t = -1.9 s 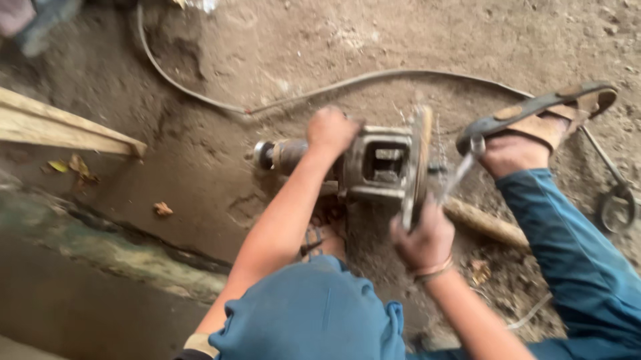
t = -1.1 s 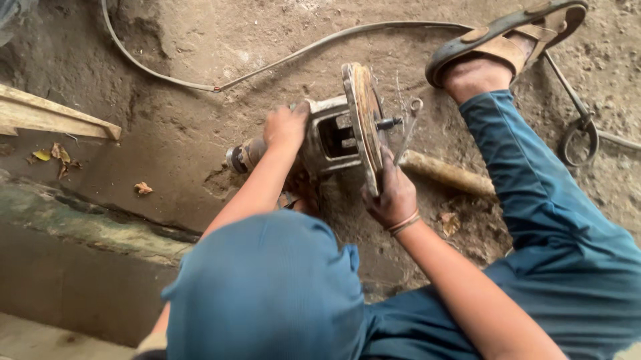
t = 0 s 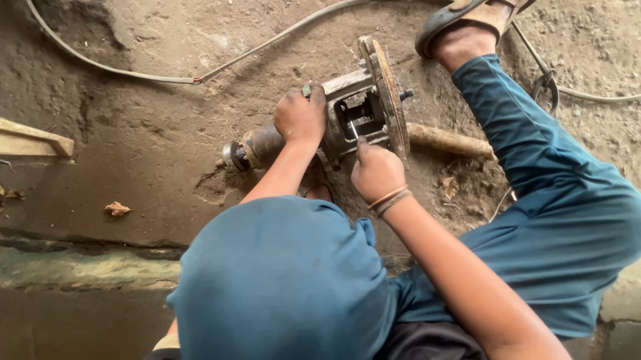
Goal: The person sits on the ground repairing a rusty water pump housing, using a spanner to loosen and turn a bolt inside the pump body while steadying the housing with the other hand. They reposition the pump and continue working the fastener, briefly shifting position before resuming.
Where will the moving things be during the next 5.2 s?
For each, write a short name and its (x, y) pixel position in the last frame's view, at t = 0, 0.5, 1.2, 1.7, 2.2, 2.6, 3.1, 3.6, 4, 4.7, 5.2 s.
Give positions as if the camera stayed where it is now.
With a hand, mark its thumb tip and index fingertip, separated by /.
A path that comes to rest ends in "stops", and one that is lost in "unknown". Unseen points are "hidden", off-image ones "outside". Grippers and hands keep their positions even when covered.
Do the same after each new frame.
steel spanner: (356, 134) (356, 131) (355, 121) (355, 121) (355, 124) (366, 116) (360, 129) stops
right hand: (362, 157)/(361, 141) (364, 148)/(360, 136) (362, 142)/(368, 144) (363, 134)/(362, 135) (361, 143)/(363, 144) (375, 139)/(378, 138) (370, 152)/(366, 134) (357, 111)/(363, 113) (365, 149)/(364, 143) (363, 118)/(366, 117) (366, 153)/(365, 137)

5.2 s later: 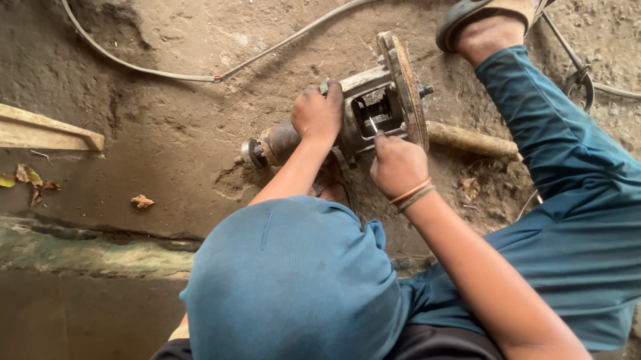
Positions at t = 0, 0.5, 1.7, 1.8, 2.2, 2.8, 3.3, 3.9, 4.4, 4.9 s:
steel spanner: (375, 127) hidden (368, 115) (371, 115) (385, 114) (375, 124) (378, 118) (382, 111) (374, 127) (374, 111)
right hand: (382, 152)/(382, 135) (378, 106)/(388, 102) (372, 139)/(377, 138) (362, 115)/(368, 116) (395, 142)/(399, 143) (384, 145)/(384, 143) (382, 128)/(389, 127) (386, 133)/(389, 132) (382, 143)/(377, 137) (384, 126)/(391, 126)

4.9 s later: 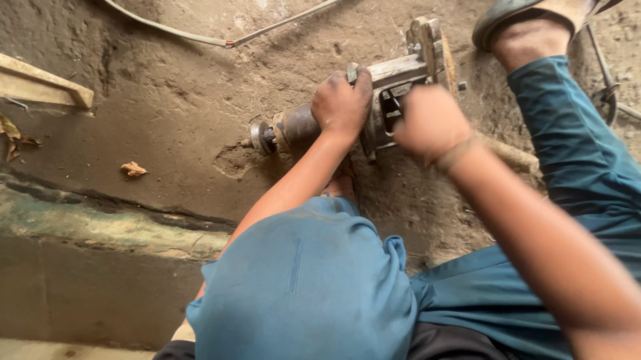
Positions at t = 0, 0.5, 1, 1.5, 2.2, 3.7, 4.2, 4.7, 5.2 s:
rusty water pump housing: (376, 104) (372, 103) (371, 104) (370, 104) (373, 106) (369, 105) (363, 106) stops
steel spanner: (398, 104) (397, 106) (400, 115) (393, 122) hidden (396, 122) stops
left hand: (362, 63)/(349, 86) (362, 63)/(347, 89) (361, 61)/(349, 93) (363, 56)/(346, 82) (365, 62)/(350, 84) (358, 63)/(343, 84) (354, 63)/(334, 82) (352, 60)/(330, 81) (357, 58)/(327, 84)
right hand: (406, 122)/(412, 123) (404, 126)/(407, 127) (404, 139)/(405, 135) (397, 142)/(394, 138) (410, 115)/(416, 115) (402, 142)/(401, 142) (393, 101)/(400, 101) (383, 101)/(386, 100) (394, 144)/(393, 141)

